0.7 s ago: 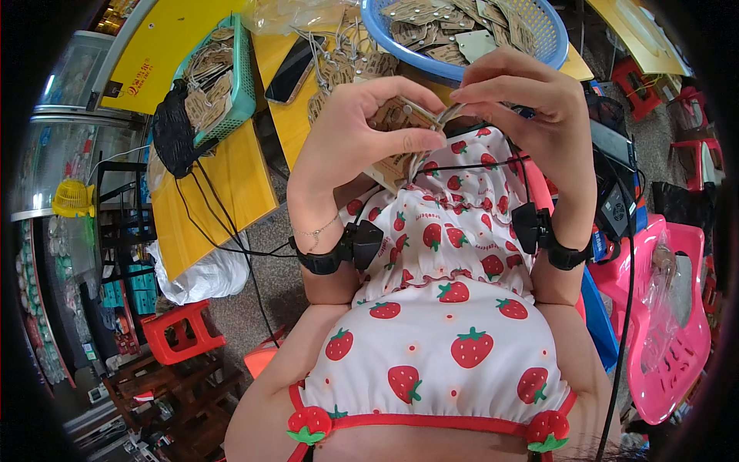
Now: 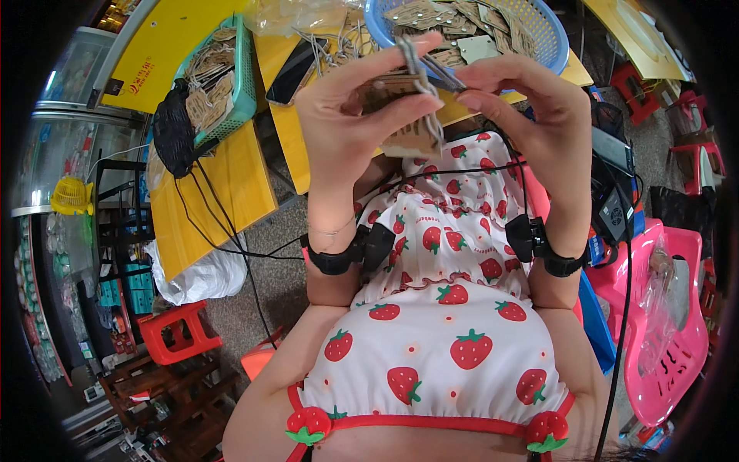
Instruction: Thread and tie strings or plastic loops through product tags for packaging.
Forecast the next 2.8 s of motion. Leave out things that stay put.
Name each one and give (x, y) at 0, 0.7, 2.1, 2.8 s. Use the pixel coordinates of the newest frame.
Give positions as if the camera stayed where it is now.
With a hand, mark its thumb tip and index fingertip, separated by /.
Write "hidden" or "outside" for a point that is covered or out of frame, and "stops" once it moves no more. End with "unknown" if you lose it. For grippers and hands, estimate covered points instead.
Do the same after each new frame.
bunch of brown cardboard tags with gray strings: (406, 113) (456, 122) (452, 130) (458, 134)
left hand: (432, 102)/(419, 39) (472, 112)/(467, 62) (398, 67)/(407, 66) (419, 94)/(433, 63)
right hand: (474, 96)/(462, 76) (483, 88)/(483, 70) (459, 91)/(459, 82) (463, 90)/(460, 79)

